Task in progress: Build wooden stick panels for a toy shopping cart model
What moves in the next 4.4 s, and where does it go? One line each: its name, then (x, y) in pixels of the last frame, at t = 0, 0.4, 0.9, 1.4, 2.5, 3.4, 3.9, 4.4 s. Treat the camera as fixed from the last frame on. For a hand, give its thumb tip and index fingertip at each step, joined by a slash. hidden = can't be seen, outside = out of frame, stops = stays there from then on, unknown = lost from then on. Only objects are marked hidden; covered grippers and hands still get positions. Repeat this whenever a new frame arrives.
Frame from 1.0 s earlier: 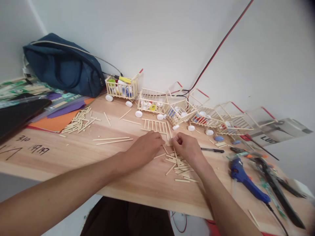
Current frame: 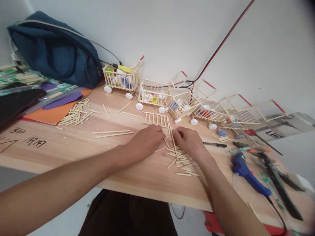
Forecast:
thin wooden stick: (173, 140) (174, 141) (172, 138) (171, 136) (170, 135) (169, 134) (169, 134) (169, 130)

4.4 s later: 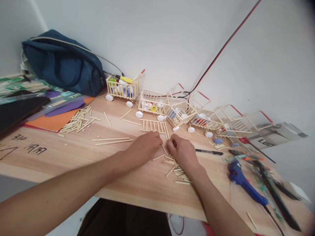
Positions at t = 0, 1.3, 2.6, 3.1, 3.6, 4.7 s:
black cutting pliers: (273, 189) (273, 189) (277, 191) (274, 185) outside (221, 155)
thin wooden stick: (168, 138) (166, 139) (168, 137) (171, 136) (174, 136) (175, 128)
left hand: (160, 146)/(160, 149) (165, 142)/(159, 145) (159, 137)/(158, 142) (159, 137)/(158, 141) (159, 135)/(159, 137) (162, 133)/(160, 137)
right hand: (171, 142)/(172, 147) (169, 145)/(168, 149) (275, 192)/(280, 198) (270, 193)/(275, 190) outside (223, 166)/(209, 162)

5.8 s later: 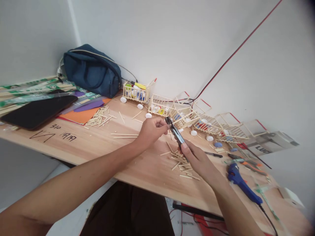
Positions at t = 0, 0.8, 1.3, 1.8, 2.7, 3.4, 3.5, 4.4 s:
black cutting pliers: (178, 136) (178, 137) (183, 140) (189, 144) (166, 142) (124, 131) stops
thin wooden stick: (179, 120) (178, 123) (181, 127) (187, 133) (166, 128) (120, 117) (119, 117) (110, 126)
left hand: (171, 126)/(168, 129) (170, 129)/(166, 129) (165, 120)/(168, 127) (172, 138)/(169, 144) (157, 139)/(150, 148) (108, 130)/(110, 138) (108, 130)/(109, 138) (107, 129)/(110, 136)
right hand: (181, 144)/(175, 145) (179, 145)/(175, 147) (184, 148)/(181, 152) (192, 152)/(190, 163) (169, 151)/(172, 161) (124, 136)/(134, 145) (123, 136)/(134, 144) (124, 133)/(135, 144)

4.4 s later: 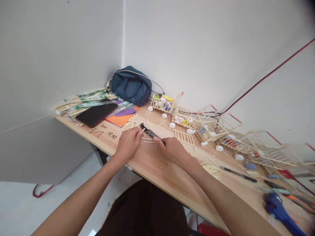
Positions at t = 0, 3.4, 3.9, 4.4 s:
black cutting pliers: (152, 134) hidden hidden (252, 202)
thin wooden stick: (143, 130) (189, 150) (191, 154) (205, 175)
left hand: (141, 132)/(142, 138) (196, 154)/(193, 152) (200, 158)/(195, 155) (213, 179)/(214, 178)

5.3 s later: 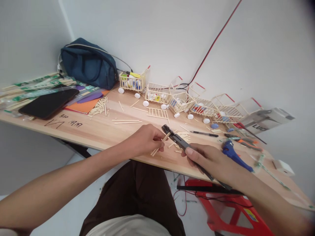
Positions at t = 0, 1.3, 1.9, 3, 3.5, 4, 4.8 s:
black cutting pliers: (185, 146) (195, 166) (215, 194) (226, 200) (268, 155) (259, 151) (261, 150)
thin wooden stick: (160, 144) (178, 157) (195, 176) (199, 191) (141, 114) (121, 103) (122, 102)
left hand: (163, 147)/(162, 152) (173, 165)/(173, 170) (184, 182)/(189, 191) (185, 194)/(194, 207) (141, 118)/(141, 119) (121, 104)/(120, 104) (120, 102)/(118, 103)
right hand: (184, 149)/(191, 163) (193, 178)/(196, 182) (207, 202)/(208, 208) (220, 208)/(216, 203) (252, 156)/(267, 164) (250, 153)/(266, 161) (260, 144)/(268, 145)

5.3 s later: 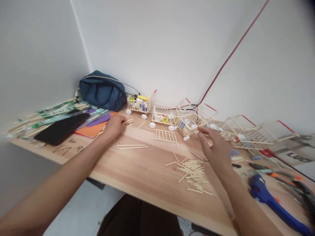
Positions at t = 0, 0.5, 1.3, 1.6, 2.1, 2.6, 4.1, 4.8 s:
thin wooden stick: (128, 121) (125, 119) (147, 125) (186, 145) (212, 142) (202, 148) (188, 149) (191, 147)
ladder-shaped wooden stick panel: (165, 136) (165, 136) (165, 136) (165, 136) (165, 136) (167, 135) (175, 142) (178, 140)
left hand: (127, 123)/(126, 126) (125, 121)/(123, 125) (149, 128)/(147, 132) (185, 150)/(181, 158) (169, 135)/(172, 136) (161, 135)/(163, 128) (170, 145)/(173, 134) (172, 142)/(176, 133)
right hand: (200, 134)/(198, 129) (200, 138)/(196, 134) (190, 141)/(184, 138) (187, 142)/(182, 150) (215, 133)/(214, 142) (201, 137)/(206, 147) (186, 139)/(192, 150) (190, 137)/(194, 147)

